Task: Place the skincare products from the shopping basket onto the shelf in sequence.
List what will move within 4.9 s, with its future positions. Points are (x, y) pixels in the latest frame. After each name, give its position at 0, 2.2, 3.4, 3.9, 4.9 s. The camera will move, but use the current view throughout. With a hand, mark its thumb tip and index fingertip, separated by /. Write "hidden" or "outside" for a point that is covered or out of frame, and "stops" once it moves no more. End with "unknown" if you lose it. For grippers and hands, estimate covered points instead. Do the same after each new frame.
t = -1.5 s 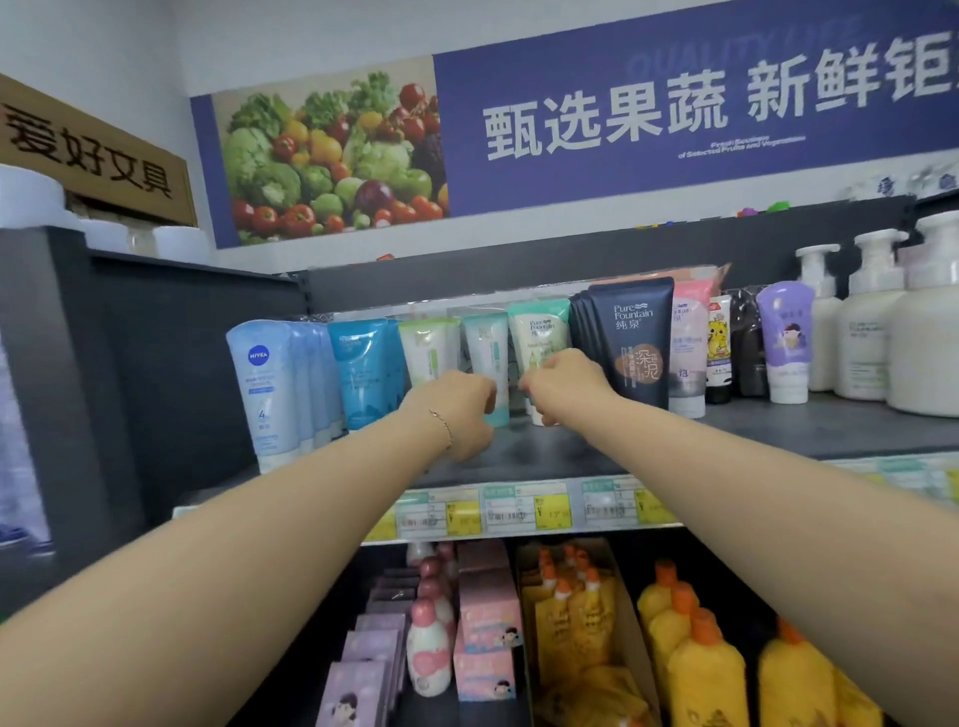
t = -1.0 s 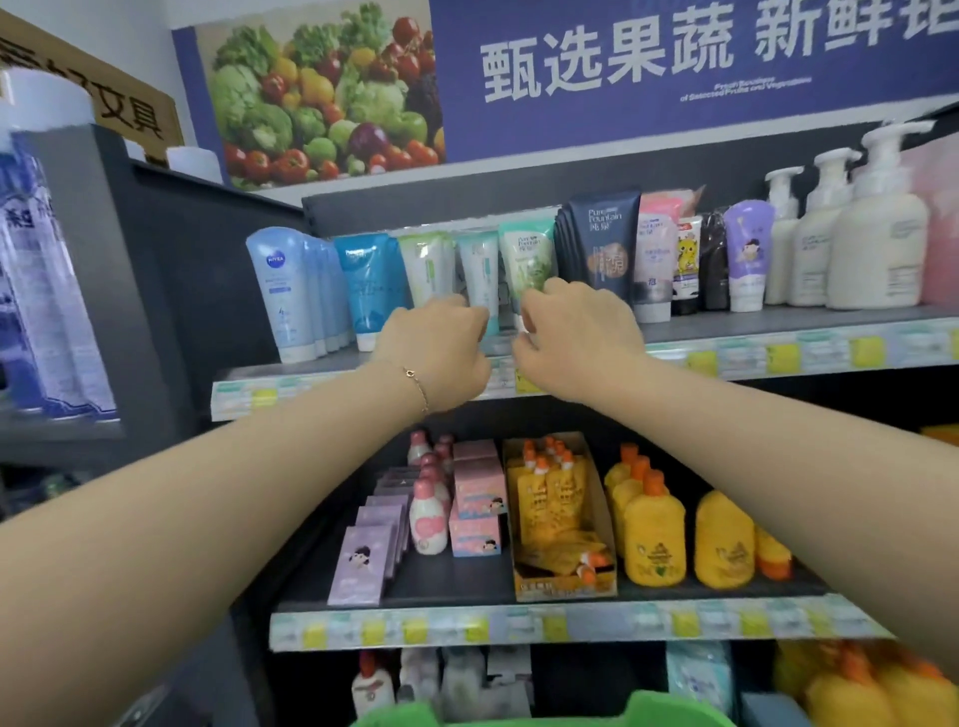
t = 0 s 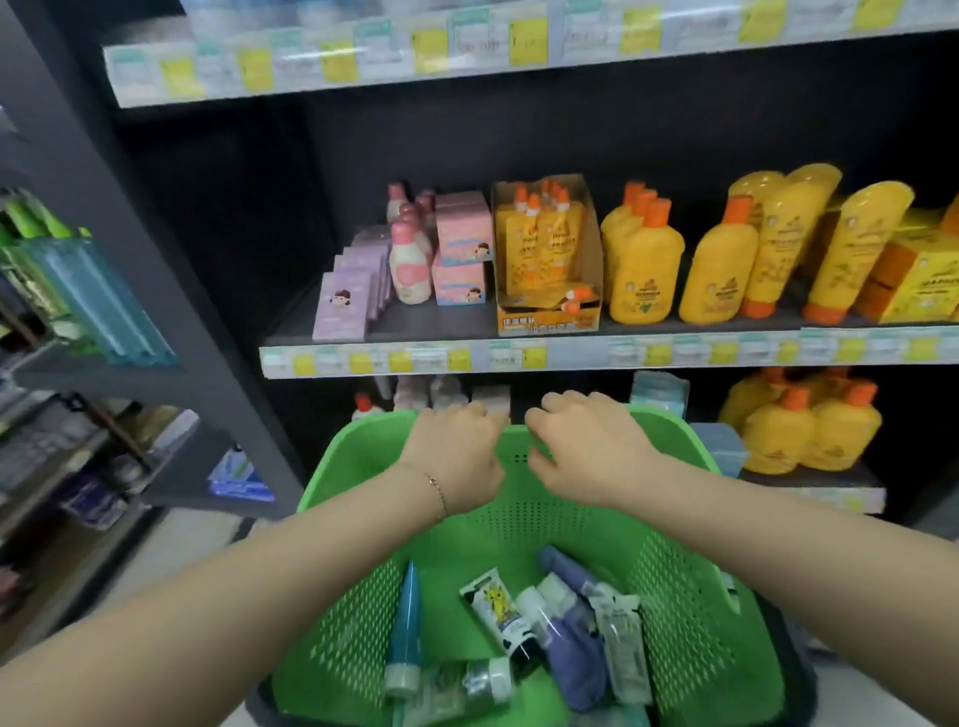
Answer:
green and white Pure Fountain tube: (454, 690) (446, 684) (516, 514) (530, 414) (505, 82)
left hand: (500, 447)/(500, 414) (483, 668)/(499, 648) (479, 479)/(484, 482) (499, 458)/(494, 416) (513, 205)/(499, 167)
right hand: (523, 438)/(528, 422) (511, 533)/(531, 531) (524, 556)/(524, 529) (530, 427)/(522, 384) (515, 161)/(530, 161)

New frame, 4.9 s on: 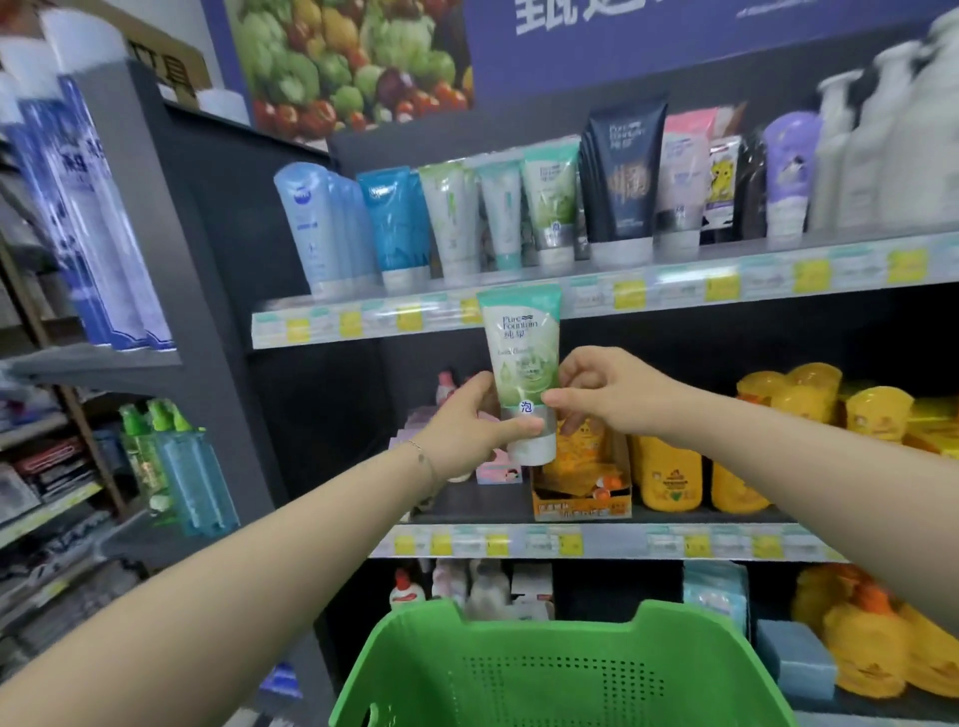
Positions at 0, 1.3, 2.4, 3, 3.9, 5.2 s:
green and white Pure Fountain tube: (524, 372) (524, 156) (550, 191) (548, 186) (546, 190) hidden
left hand: (540, 425)/(528, 392) (548, 222)/(512, 197) (546, 243)/(540, 223) (543, 248)/(551, 227) (492, 300)/(488, 283) outside
right hand: (538, 396)/(551, 391) (552, 210)/(551, 180) (549, 230)/(547, 226) (548, 238)/(551, 227) (501, 289)/(502, 273) outside

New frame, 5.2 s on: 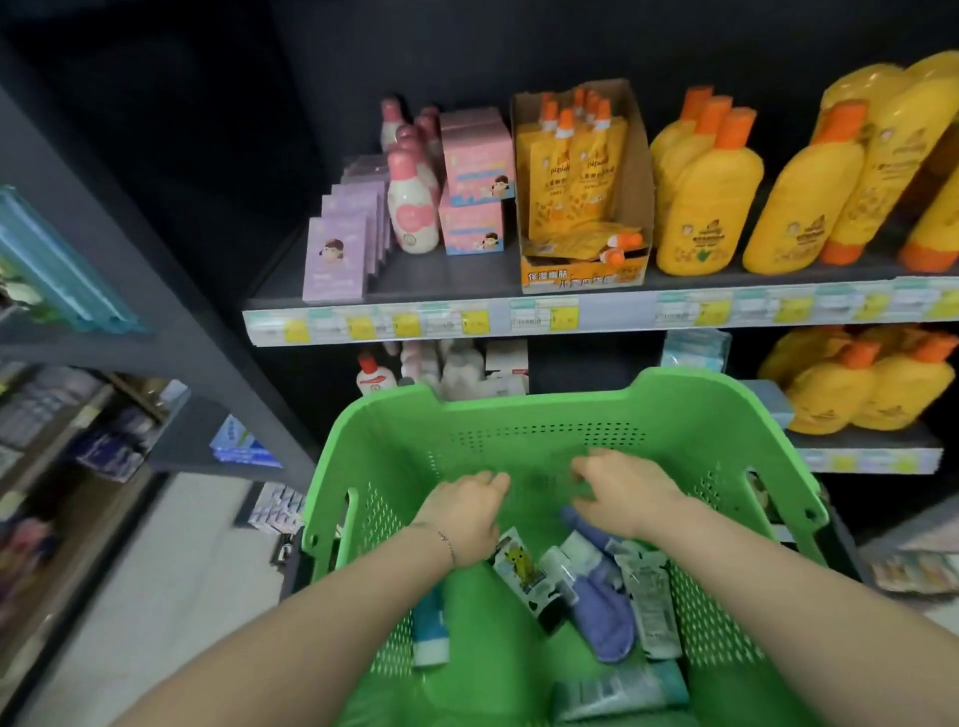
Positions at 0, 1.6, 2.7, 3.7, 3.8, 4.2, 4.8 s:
pale mint tube with teal cap: (620, 691) (623, 679) (623, 661) (558, 498) (560, 488) (552, 403) (577, 134)
left hand: (492, 516)/(506, 490) (548, 694)/(551, 677) (566, 661)/(560, 660) (547, 452)/(534, 459) (553, 447)/(535, 445) (552, 426)/(558, 387) (573, 210)/(557, 136)
right hand: (571, 493)/(575, 484) (551, 515)/(558, 500) (553, 507)/(550, 493) (542, 493)/(535, 467) (542, 478)/(538, 452) (533, 389)/(527, 369) (553, 155)/(561, 156)

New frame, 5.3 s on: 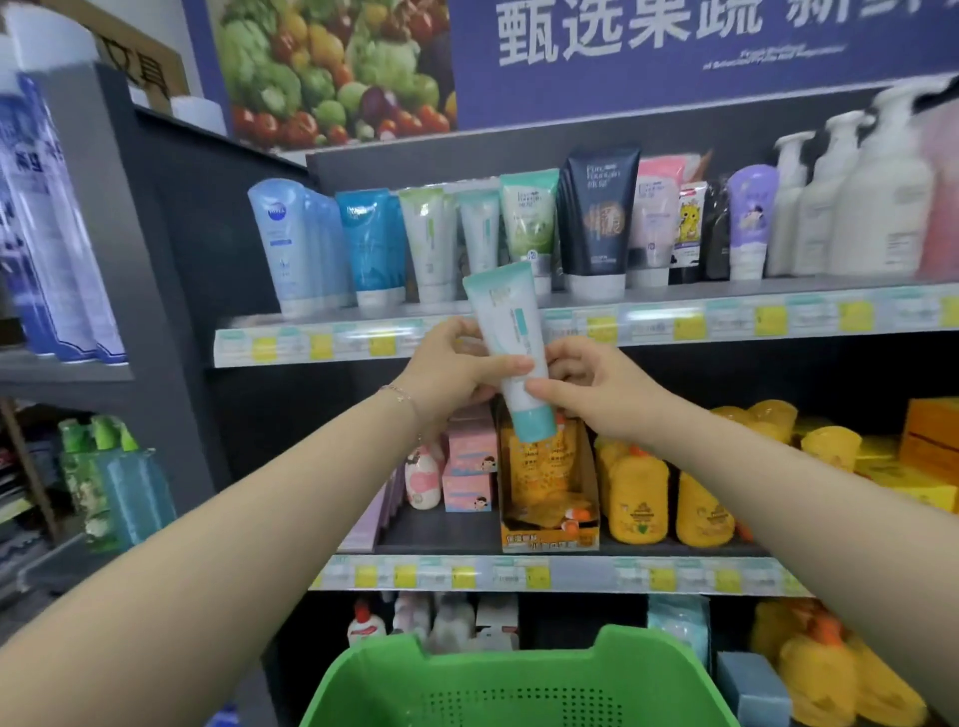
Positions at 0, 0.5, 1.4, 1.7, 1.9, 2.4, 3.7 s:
pale mint tube with teal cap: (514, 349) (518, 250) (473, 199) (474, 224) (469, 230) (474, 234) (466, 235)
left hand: (530, 367)/(505, 340) (529, 275)/(502, 257) (476, 217)/(466, 202) (465, 264)/(480, 232) (460, 270)/(473, 240) (456, 269)/(471, 248) (462, 337)/(468, 328)
right hand: (523, 381)/(526, 363) (528, 281)/(529, 266) (492, 242)/(480, 223) (477, 258)/(475, 244) (470, 262)/(471, 246) (468, 267)/(468, 254) (492, 328)/(507, 329)

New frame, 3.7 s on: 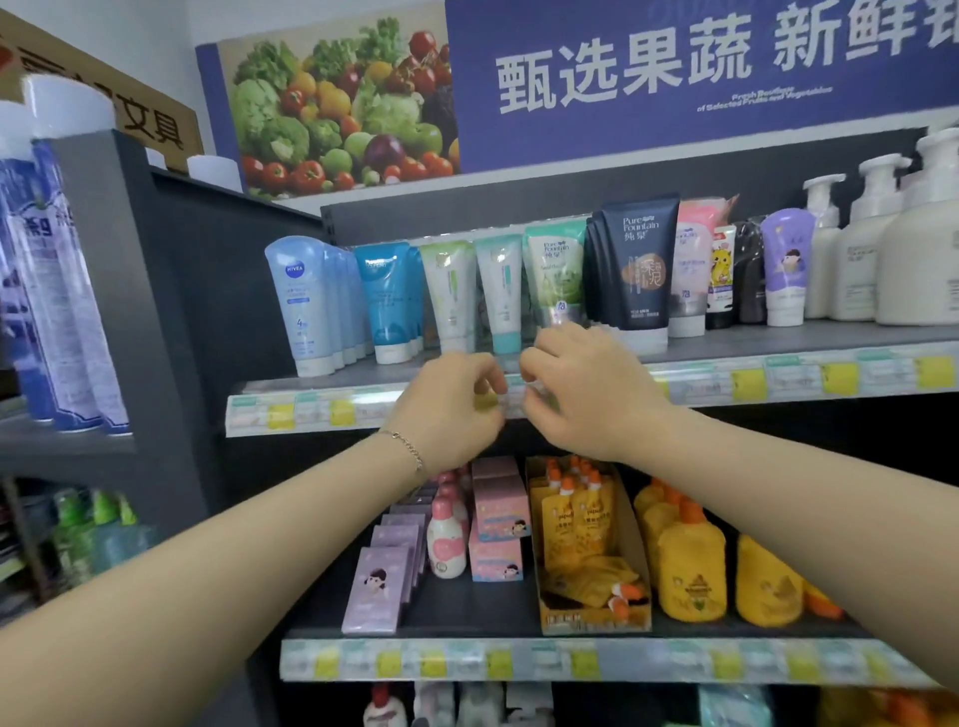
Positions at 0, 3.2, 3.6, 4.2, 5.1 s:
white tube with yellow cartoon and black cap: hidden outside outside outside (643, 584)
left hand: (499, 401)/(506, 392) outside outside outside (649, 631)/(630, 578)
right hand: (535, 393)/(549, 392) outside outside outside (655, 624)/(650, 583)

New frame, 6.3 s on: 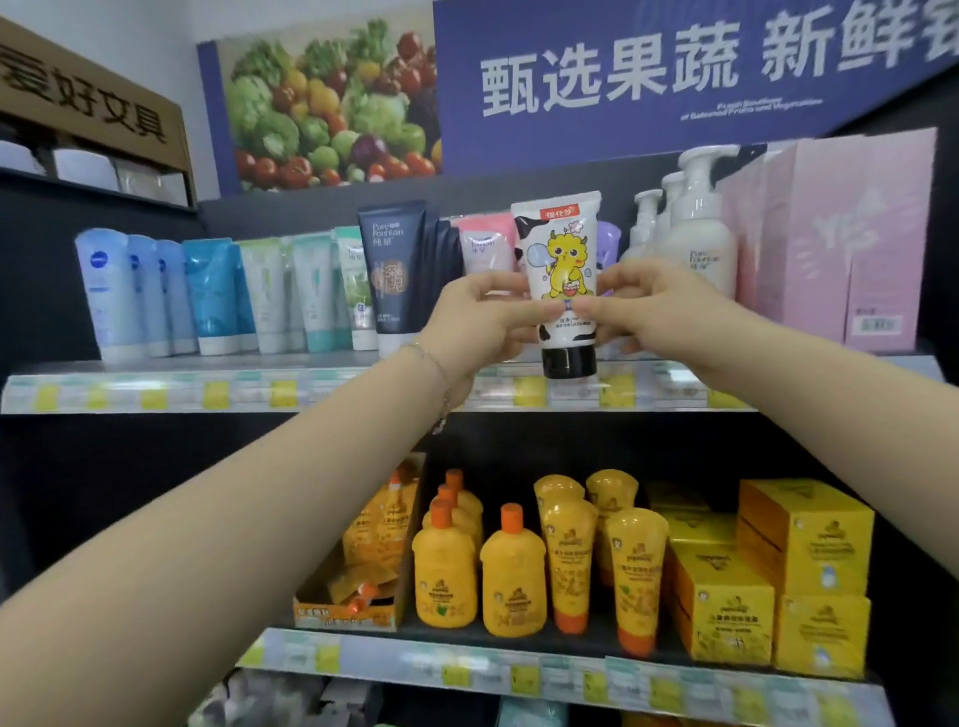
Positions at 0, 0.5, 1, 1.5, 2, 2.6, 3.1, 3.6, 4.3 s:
white tube with yellow cartoon and black cap: (562, 283) (559, 247) (542, 283) (542, 284) (536, 285) (536, 285) (536, 285) hidden hidden
left hand: (563, 309)/(542, 288) (561, 268)/(545, 248) (525, 297)/(533, 297) (530, 304)/(535, 301) (522, 299)/(530, 297) (361, 351)/(370, 333) (190, 557)/(204, 534) outside outside
right hand: (566, 300)/(574, 297) (575, 256)/(579, 257) (568, 281)/(558, 280) (558, 294)/(551, 291) (554, 287)/(555, 285) (343, 346)/(338, 319) (211, 547)/(239, 530) outside outside

